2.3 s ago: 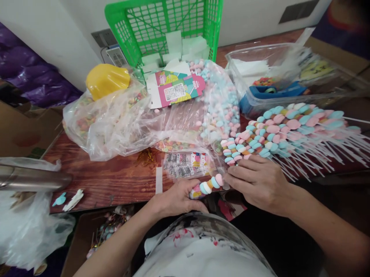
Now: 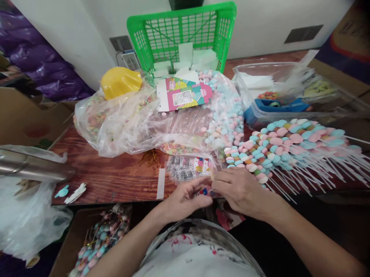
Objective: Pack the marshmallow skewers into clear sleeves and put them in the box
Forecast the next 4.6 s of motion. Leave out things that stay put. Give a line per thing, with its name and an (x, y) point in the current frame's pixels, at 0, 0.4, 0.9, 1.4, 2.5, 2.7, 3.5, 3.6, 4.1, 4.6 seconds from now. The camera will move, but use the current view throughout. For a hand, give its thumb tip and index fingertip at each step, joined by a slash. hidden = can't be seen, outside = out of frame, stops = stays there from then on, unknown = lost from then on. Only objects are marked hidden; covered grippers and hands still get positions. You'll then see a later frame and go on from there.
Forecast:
pastel marshmallow skewer: (203, 193) (197, 180) (198, 199) (192, 201) (145, 193) (139, 191) (134, 204) (140, 199) (173, 190) (187, 197)
clear printed sleeve: (203, 193) (198, 176) (198, 199) (192, 201) (144, 191) (137, 189) (134, 204) (140, 199) (173, 190) (187, 197)
gold twist tie: hidden hidden hidden hidden hidden hidden hidden (164, 160) (185, 179) (188, 174)
left hand: (215, 202)/(217, 185) (198, 176)/(196, 162) (197, 181)/(201, 187) (198, 179)/(197, 190) (151, 198)/(150, 208) (135, 190)/(141, 197) (139, 183)/(145, 186) (146, 179)/(151, 182) (180, 174)/(183, 179) (196, 177)/(195, 186)
right hand: (220, 186)/(218, 194) (213, 180)/(208, 171) (205, 179)/(198, 179) (208, 178)/(198, 176) (155, 189)/(161, 197) (149, 170)/(154, 174) (164, 157)/(168, 161) (165, 163)/(168, 167) (189, 181)/(190, 187) (202, 179)/(188, 173)

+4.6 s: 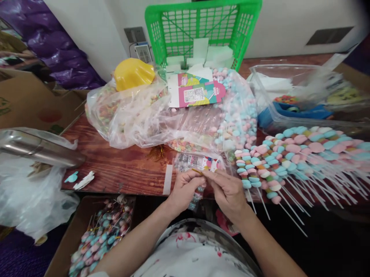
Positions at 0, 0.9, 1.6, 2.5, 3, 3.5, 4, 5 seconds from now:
pastel marshmallow skewer: (197, 195) (197, 209) (193, 214) (214, 196) (166, 224) hidden hidden hidden
clear printed sleeve: (197, 195) (197, 209) (193, 214) (214, 198) hidden hidden hidden hidden
gold twist tie: (199, 172) (212, 190) hidden (214, 172) hidden hidden hidden hidden
marshmallow skewer with green candy: hidden hidden hidden hidden hidden (275, 191) (275, 183) (260, 177)
left hand: (208, 176)/(206, 185) (216, 197)/(210, 203) (212, 230)/(211, 229) (223, 188)/(225, 152) (158, 223)/(163, 229) (180, 183)/(181, 185) (196, 162)/(202, 161) (198, 164)/(199, 169)
right hand: (214, 178)/(200, 172) (216, 197)/(218, 204) (222, 230)/(216, 229) (215, 178)/(220, 186) unknown

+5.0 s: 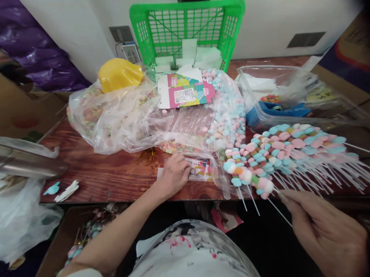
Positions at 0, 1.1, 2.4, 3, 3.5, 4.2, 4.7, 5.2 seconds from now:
marshmallow skewer with green candy: (247, 177) (217, 178) (196, 179) (199, 184) (206, 195) (213, 196) (222, 207) (220, 205)
clear printed sleeve: (195, 168) (187, 175) (185, 177) (189, 180) (194, 191) (199, 197) (205, 212) (204, 207)
left hand: (189, 167)/(190, 172) (184, 178)/(177, 178) (184, 181)/(179, 180) (193, 184)/(192, 180) (210, 211)/(203, 196) (211, 217)/(216, 201) (214, 243)/(220, 225) (230, 242)/(226, 211)
right hand: (287, 203)/(281, 196) (258, 184)/(251, 186) (223, 186)/(217, 184) (235, 201)/(222, 197) (241, 200)/(228, 198) (244, 188)/(238, 194) (246, 193)/(238, 190) (247, 191)/(242, 196)

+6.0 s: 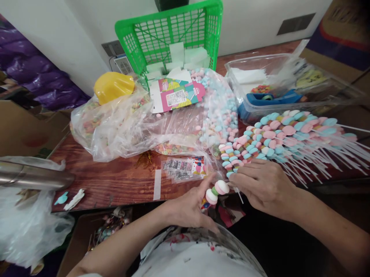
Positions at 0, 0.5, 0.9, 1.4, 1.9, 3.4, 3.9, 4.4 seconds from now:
marshmallow skewer with green candy: (212, 196) (200, 191) (197, 181) (188, 177) (189, 188) (200, 202) (202, 194) (207, 158)
clear printed sleeve: (196, 198) (194, 195) (192, 182) (181, 177) (184, 187) (195, 202) (197, 194) (205, 150)
right hand: (238, 182)/(233, 185) (226, 186)/(222, 191) (219, 182)/(216, 186) (217, 183)/(212, 183) (222, 190)/(210, 191) (232, 208)/(219, 203) (236, 196)/(225, 199) (213, 181)/(209, 183)

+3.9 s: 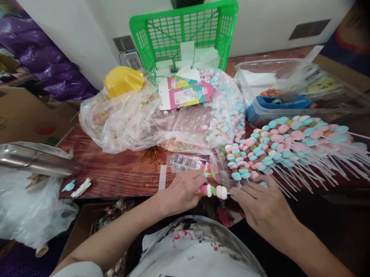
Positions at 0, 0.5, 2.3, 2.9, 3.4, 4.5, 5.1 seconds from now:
marshmallow skewer with green candy: (208, 190) (215, 155) (178, 152) (185, 143) (203, 187) (176, 178) (122, 165)
clear printed sleeve: (203, 189) (213, 148) (179, 153) (184, 145) (203, 187) (176, 178) (122, 165)
left hand: (206, 194)/(207, 192) (197, 166)/(183, 134) (189, 143)/(183, 151) (198, 160)/(199, 170) (197, 195)/(194, 200) (168, 187)/(173, 192) (118, 184)/(124, 186)
right hand: (243, 194)/(232, 196) (220, 178)/(216, 180) (194, 173)/(194, 182) (208, 170)/(201, 159) (208, 192)/(200, 188) (177, 176)/(174, 172) (155, 157)/(157, 162)

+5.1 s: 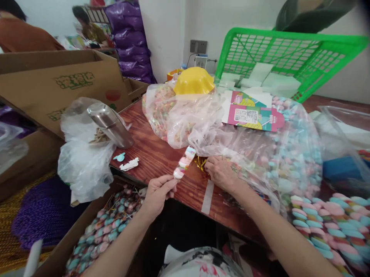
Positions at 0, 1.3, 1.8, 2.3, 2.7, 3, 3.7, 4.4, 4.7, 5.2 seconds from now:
marshmallow skewer with green candy: (184, 162) (191, 166) (193, 157) (200, 161) (207, 159) (216, 165) (236, 172) (269, 197) outside outside
clear printed sleeve: (184, 162) (191, 166) (193, 157) (200, 161) (207, 159) (216, 165) (236, 172) (269, 197) outside outside
gold twist tie: hidden hidden hidden (212, 169) (217, 174) (222, 184) (226, 184) (247, 206) (264, 243) hidden
left hand: (178, 180)/(178, 184) (187, 186)/(186, 190) (192, 178)/(190, 179) (198, 180)/(196, 182) (204, 177)/(200, 183) (210, 180)/(209, 187) (227, 185)/(229, 194) (248, 204)/(244, 213) (275, 263)/(265, 265) outside
right hand: (208, 167)/(207, 172) (204, 176)/(201, 178) (200, 179)/(199, 180) (216, 171)/(212, 171) (221, 178)/(219, 155) (228, 185)/(224, 177) (234, 186)/(224, 179) (249, 205)/(248, 214) (292, 275)/(271, 271) outside

